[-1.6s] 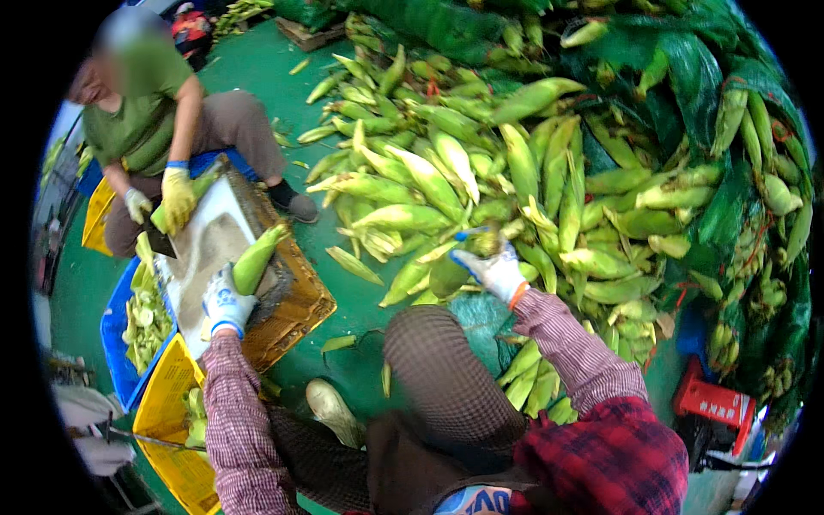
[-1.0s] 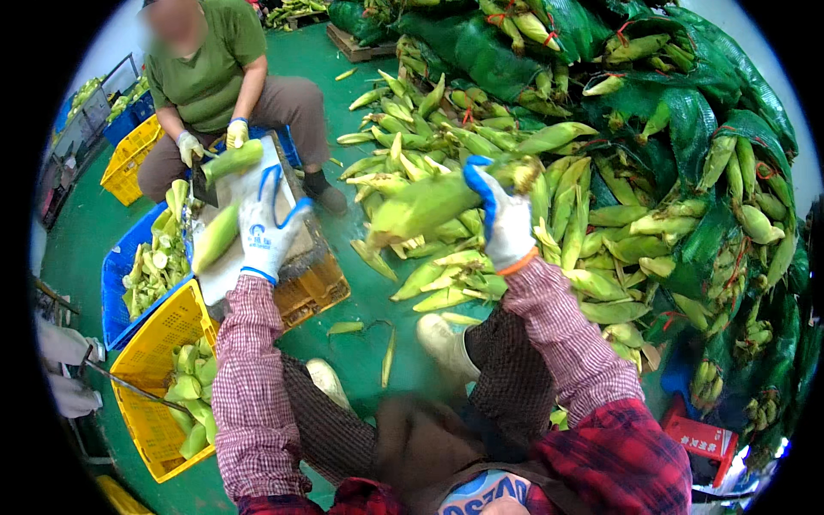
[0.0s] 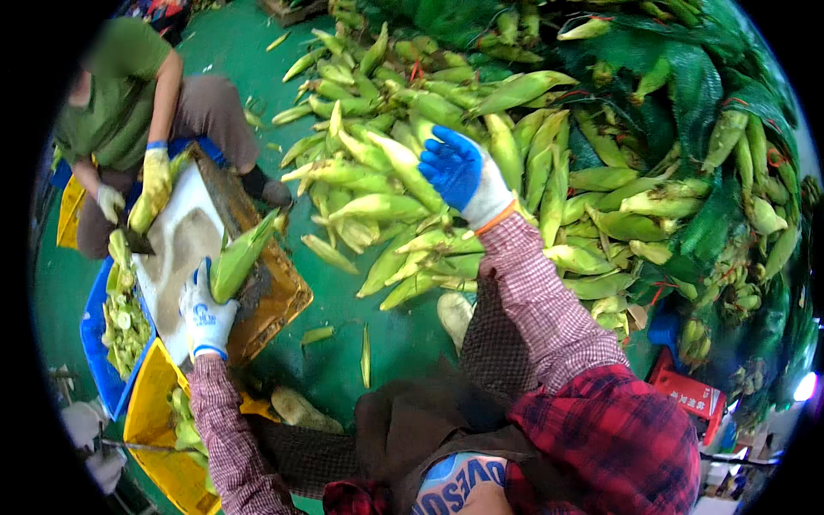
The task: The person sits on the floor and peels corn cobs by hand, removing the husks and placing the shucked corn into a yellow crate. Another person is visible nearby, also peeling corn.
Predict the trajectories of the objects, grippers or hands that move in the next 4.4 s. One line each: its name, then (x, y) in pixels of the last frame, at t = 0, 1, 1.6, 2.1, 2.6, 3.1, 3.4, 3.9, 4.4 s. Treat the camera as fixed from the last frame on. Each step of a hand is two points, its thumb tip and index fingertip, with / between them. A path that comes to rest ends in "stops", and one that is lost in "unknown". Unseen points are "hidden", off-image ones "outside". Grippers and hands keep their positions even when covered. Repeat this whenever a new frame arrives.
green corn cob: (242, 257) (190, 236) (181, 249) hidden hidden hidden hidden hidden hidden
green corn cob: hidden (517, 337) (508, 340) (586, 247) (251, 220) (176, 239) (203, 244) (384, 275) hidden
green corn cob: hidden (551, 316) (551, 316) (551, 316) (551, 316) (551, 316) (544, 323) (607, 309) (464, 230)
left hand: (227, 302)/(204, 260) (177, 265)/(159, 245) (249, 248)/(238, 218) (458, 245)/(484, 182) (228, 267)/(215, 215) (187, 243)/(168, 211) (260, 207)/(254, 165) (496, 271)/(538, 222) (429, 227)/(482, 187)
right hand: (466, 136)/(441, 130) (486, 359)/(480, 348) (492, 353)/(484, 342) (551, 223)/(551, 210) (532, 323)/(542, 313) (532, 354)/(550, 352) (526, 351)/(539, 355) (579, 344)/(576, 331) (529, 333)/(525, 320)

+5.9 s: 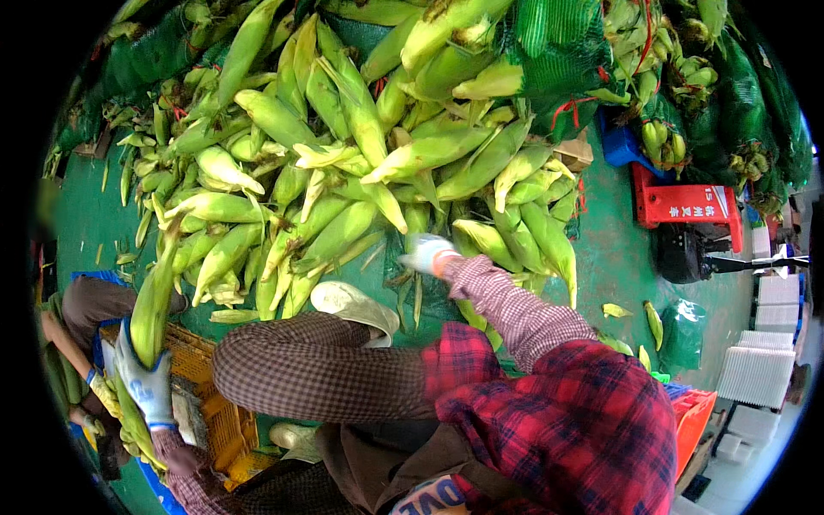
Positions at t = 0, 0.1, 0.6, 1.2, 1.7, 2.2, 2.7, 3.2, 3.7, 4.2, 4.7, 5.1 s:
green corn cob: (153, 303) (152, 352) (164, 398) (168, 398) (176, 393) (175, 394) (174, 403) (144, 414) (106, 398) stops
green corn cob: hidden hidden (441, 277) (288, 240) (242, 275) (183, 316) (132, 415) (121, 436) (120, 419) (146, 406) (154, 404) (128, 414)
green corn cob: hidden hidden hidden hidden hidden hidden hidden hidden hidden (330, 158) (327, 200) (326, 199)
left hand: (159, 357)/(123, 321) (163, 396)/(130, 368) (184, 435)/(150, 421) (190, 427)/(161, 423) (195, 426)/(168, 422) (189, 426)/(169, 420) (187, 433)/(165, 424) (158, 435)/(136, 431) (190, 410)/(149, 390) (188, 415)/(166, 404) (188, 416)/(159, 401) (160, 418)/(136, 412)
right hand: (397, 260)/(408, 243) (436, 263)/(447, 252) (433, 279)/(438, 255) (344, 193)/(343, 149) (292, 211)/(278, 187) (203, 233)/(195, 209) (178, 304)/(169, 298) (171, 327)/(170, 322) (163, 336)/(162, 320) (341, 174)/(345, 150) (333, 223)/(337, 198) (335, 205)/(338, 180)

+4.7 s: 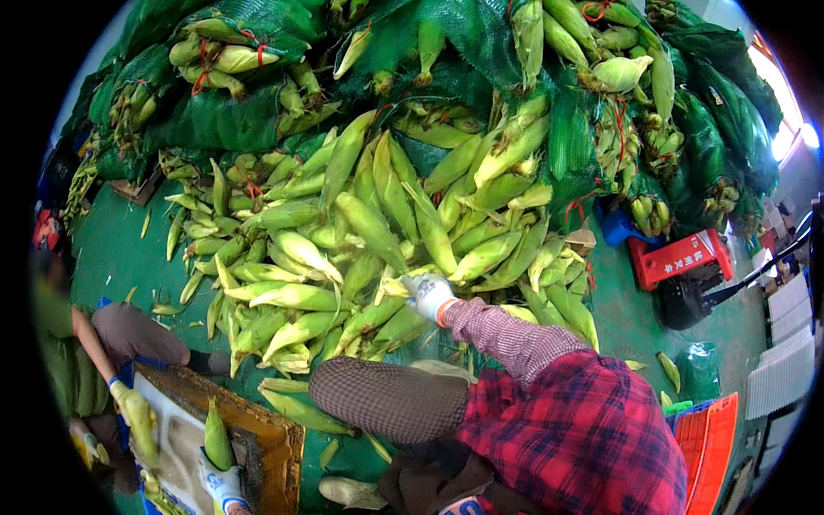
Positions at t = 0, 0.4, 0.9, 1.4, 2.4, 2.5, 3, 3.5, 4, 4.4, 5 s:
green corn cob: (218, 440) (189, 441) (145, 444) (145, 444) (145, 444) (145, 444) hidden hidden hidden hidden hidden
green corn cob: (406, 285) (400, 285) (338, 363) (224, 430) (177, 436) (176, 438) (143, 419) (143, 419) (143, 419) hidden hidden
green corn cob: (371, 229) (371, 229) (371, 229) (371, 229) (368, 253) (364, 259) (247, 427) (220, 431) (201, 425) (157, 413) (157, 413)
green corn cob: (487, 255) (487, 255) (487, 255) (487, 255) (487, 255) (487, 255) (487, 255) (487, 255) (482, 266) (380, 290) (236, 419)
left hand: (232, 468)/(199, 448) (202, 462)/(174, 449) (246, 414)/(244, 402) (215, 438)/(221, 422) (206, 446)/(169, 427) (210, 444)/(173, 423) (256, 444)/(235, 409) (234, 468)/(204, 447) (208, 467)/(176, 445) (216, 424)/(199, 413) (253, 437)/(232, 421)
right hand: (408, 304)/(410, 285) (405, 291)/(406, 272) (344, 363)/(323, 349) (308, 445)/(283, 451) (398, 279)/(383, 287) (399, 286)/(383, 296) (306, 427)/(286, 420) (501, 255)/(510, 256) (477, 259)/(484, 269) (383, 296)/(369, 302) (281, 407)/(273, 367)

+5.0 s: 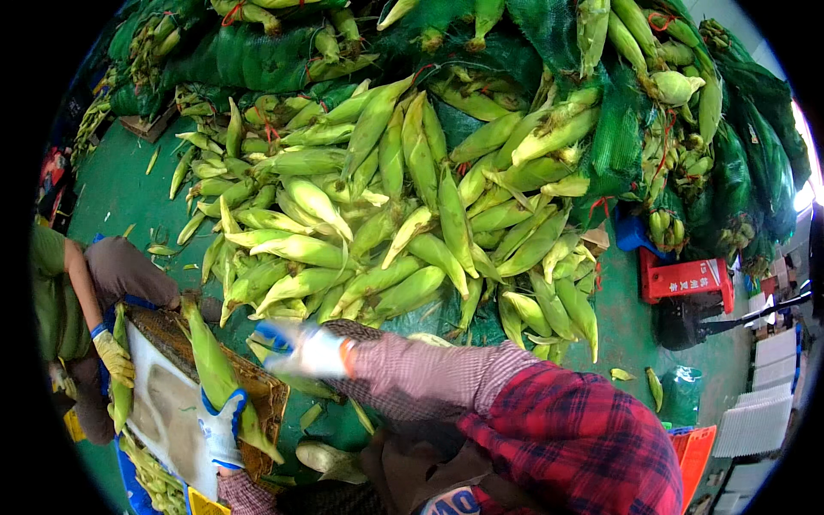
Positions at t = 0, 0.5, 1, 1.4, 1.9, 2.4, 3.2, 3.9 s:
green corn cob: (221, 376) (200, 391) (160, 381) (108, 398) (108, 398) (108, 398) (108, 398) hidden
green corn cob: (455, 220) (450, 210) (425, 216) (277, 274) (191, 372) (187, 388) (109, 396) (109, 396)
pale green corn cob: (315, 203) (315, 203) (315, 203) (315, 203) (315, 203) (310, 199) (230, 318) (173, 386)
left hand: (237, 396)/(217, 376) (214, 427)/(179, 406) (164, 412)/(136, 401) (233, 374)/(182, 348) (216, 409)/(172, 380) (212, 427)/(175, 401) (209, 376)/(206, 360) (200, 415)/(173, 406)
right hand: (272, 367)/(268, 323) (440, 203)/(464, 190) (423, 237)/(436, 202) (291, 280)/(293, 251) (255, 321)/(261, 303) (334, 234)/(344, 208) (304, 357)/(293, 369) (323, 264)/(332, 252)

